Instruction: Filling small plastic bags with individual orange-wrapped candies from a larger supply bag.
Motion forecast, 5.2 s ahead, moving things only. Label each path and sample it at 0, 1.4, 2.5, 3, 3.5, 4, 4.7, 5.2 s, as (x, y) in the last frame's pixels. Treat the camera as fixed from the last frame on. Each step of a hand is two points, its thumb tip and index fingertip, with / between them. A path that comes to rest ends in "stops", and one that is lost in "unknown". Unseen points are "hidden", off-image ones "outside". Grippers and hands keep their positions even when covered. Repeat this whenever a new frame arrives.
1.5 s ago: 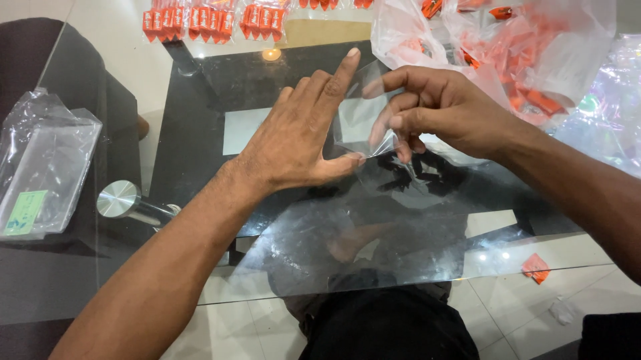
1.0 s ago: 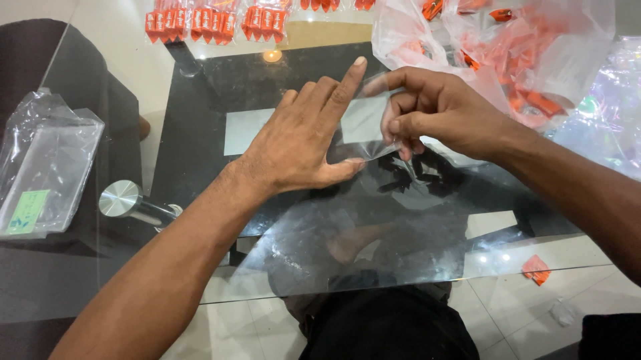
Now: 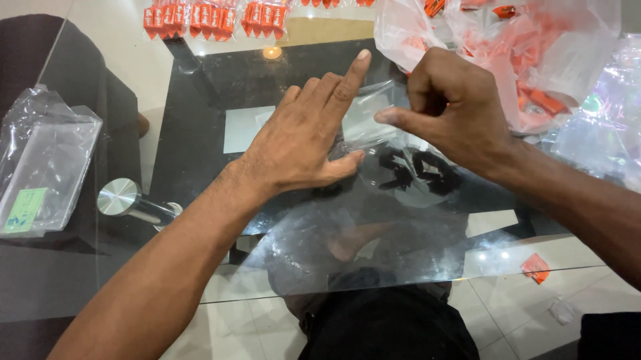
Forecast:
small clear plastic bag: (356, 118) (350, 116) (348, 121) (346, 122) stops
orange-wrapped candy: hidden (410, 123) (400, 113) (404, 111) (411, 111) (397, 119) (379, 124) (371, 132)
left hand: (361, 155)/(364, 59) (344, 151)/(353, 52) (349, 156)/(353, 60) (349, 156)/(353, 61) (351, 157)/(353, 61) (351, 157)/(353, 62) (352, 157)/(354, 62) (366, 165)/(357, 65)
right hand: (376, 119)/(421, 103) (416, 114)/(368, 105) (417, 125)/(412, 116) (419, 121)/(418, 112) (427, 121)/(422, 112) (412, 126)/(407, 120) (401, 134)/(392, 124) (395, 130)/(393, 123)

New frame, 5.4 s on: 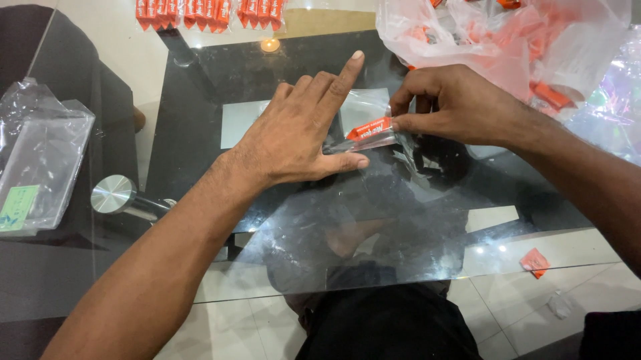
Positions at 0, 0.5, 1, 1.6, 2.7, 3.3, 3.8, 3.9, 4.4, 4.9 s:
small clear plastic bag: (344, 120) (344, 116) (343, 114) (325, 114) stops
orange-wrapped candy: hidden hidden hidden hidden (445, 113) (399, 114) (400, 108) (407, 112) (396, 106) (405, 116)
left hand: (370, 163)/(359, 57) (366, 135)/(355, 59) (362, 127)/(348, 58) (364, 130)/(349, 129) (365, 145)/(349, 140) (364, 146)/(348, 140) stops
right hand: (393, 125)/(394, 118) (393, 125)/(393, 124) (387, 132)/(389, 126) (396, 128)/(400, 135) (460, 124)/(478, 126) (413, 118)/(413, 107) (419, 112)/(412, 99) (416, 118)/(411, 105) (411, 97)/(400, 88) (418, 120)/(403, 113)

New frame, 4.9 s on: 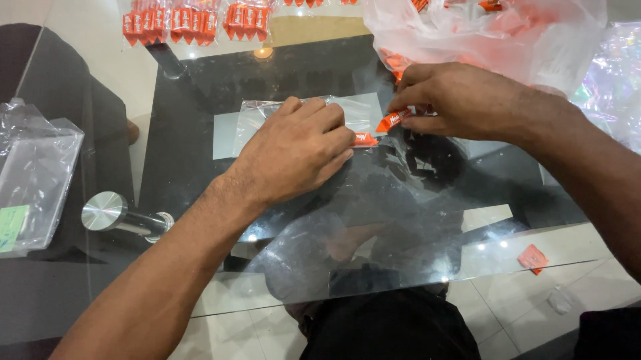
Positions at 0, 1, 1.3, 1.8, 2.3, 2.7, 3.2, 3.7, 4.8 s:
orange-wrapped candy: (392, 120) (370, 122) (366, 124) (359, 126) stops
orange-wrapped candy: hidden hidden hidden hidden (410, 79) (390, 111) (372, 111) (366, 113) (354, 111)
right hand: (405, 124)/(390, 118) (378, 131)/(371, 117) (379, 133)/(380, 123) (380, 125)/(373, 118) (415, 91)/(416, 75) (397, 120)/(392, 114) (383, 112)/(373, 108) (379, 118)/(374, 107) (382, 114)/(377, 109)

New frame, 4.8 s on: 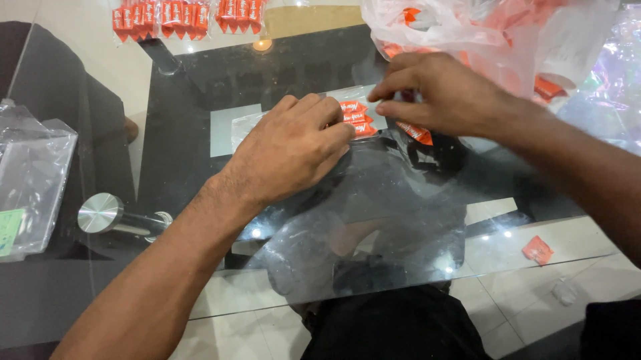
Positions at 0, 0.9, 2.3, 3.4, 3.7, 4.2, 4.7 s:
small clear plastic bag: (306, 120) (306, 120) (309, 119) (291, 87) (293, 86) (334, 73) (335, 77)
orange-wrapped candy: (356, 118) (355, 119) (356, 118) (339, 133) (336, 130) (336, 121) (335, 111)
orange-wrapped candy: (351, 107) (349, 108) (351, 106) (335, 110) (333, 104) (336, 112) (347, 114)
orange-wrapped candy: (416, 132) (375, 98) (353, 94) (347, 106) (348, 104) (348, 113) (360, 120)
left hand: (343, 137)/(328, 144) (343, 149)/(333, 143) (331, 130)/(342, 137) (347, 147)/(322, 129) (338, 133)/(318, 133) (326, 127)/(312, 131) (348, 150)/(324, 138)
right hand: (381, 109)/(375, 103) (388, 110)/(382, 92) (367, 99)/(352, 87) (361, 120)/(357, 112) (358, 112)/(357, 111) (354, 131)/(365, 125) (371, 93)/(346, 80)

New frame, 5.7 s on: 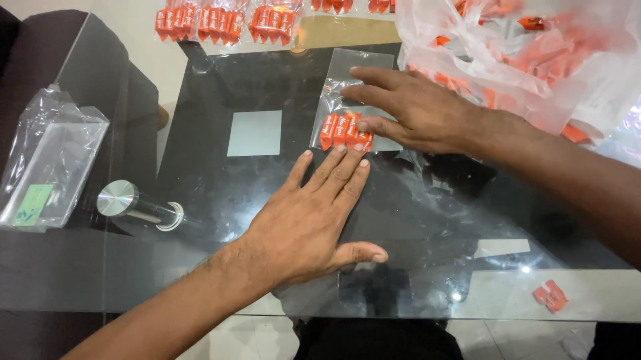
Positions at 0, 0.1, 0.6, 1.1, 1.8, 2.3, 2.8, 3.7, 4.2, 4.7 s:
small clear plastic bag: (351, 100) (350, 100) (347, 101) (348, 100) (346, 104) (345, 105) (344, 104) (342, 106) (343, 110) (343, 126)
orange-wrapped candy: (329, 131) (327, 130) (323, 127) (328, 115) (325, 121) (327, 121) (327, 121) (327, 124) (328, 122) (333, 119)
orange-wrapped candy: (340, 130) (339, 129) (337, 125) (339, 117) (338, 123) (339, 121) (339, 121) (339, 122) (341, 120) (346, 118)
orange-wrapped candy: (353, 129) (352, 128) (350, 125) (352, 120) (351, 126) (353, 118) (353, 118) (352, 118) (353, 118) (359, 116)
left hand: (385, 257)/(364, 163) (385, 256)/(363, 161) (379, 250)/(355, 156) (376, 234)/(350, 144) (382, 238)/(361, 153) (374, 263)/(361, 168) (373, 267)/(367, 162) (376, 263)/(362, 155) (383, 257)/(361, 146) (384, 256)/(367, 145)
right hand: (362, 124)/(344, 93) (361, 125)/(344, 95) (358, 134)/(338, 95) (356, 146)/(335, 99) (351, 170)/(331, 102) (377, 157)/(393, 132) (365, 159)/(373, 137) (370, 157)/(382, 155) (372, 162)/(379, 162) (362, 186)/(361, 178)

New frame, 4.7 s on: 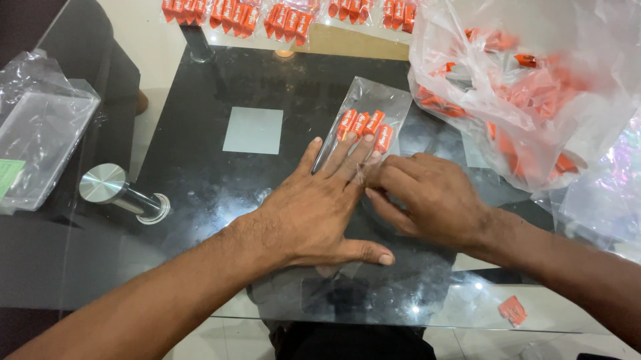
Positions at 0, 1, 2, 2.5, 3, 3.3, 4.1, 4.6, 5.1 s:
orange-wrapped candy: (347, 124) (356, 124) (357, 121) (357, 119) (357, 117) (357, 119) (357, 123) (357, 119) (356, 116)
orange-wrapped candy: (384, 140) (391, 142) (389, 139) (389, 136) (389, 137) (388, 138) (391, 139) (395, 131) (386, 122)
left hand: (392, 264)/(382, 153) (392, 258)/(385, 160) (398, 245)/(377, 156) (397, 239)/(377, 151) (395, 243)/(375, 148) (387, 248)/(373, 155) (383, 254)/(376, 171) (402, 248)/(385, 161) (403, 235)/(389, 152)
right hand: (373, 192)/(374, 184) (415, 141)/(411, 129) (400, 139)/(384, 113) (397, 141)/(385, 112) (397, 142)/(384, 114) (398, 142)/(385, 113) (402, 139)/(384, 112) (397, 142)/(372, 121) (397, 145)/(373, 117)

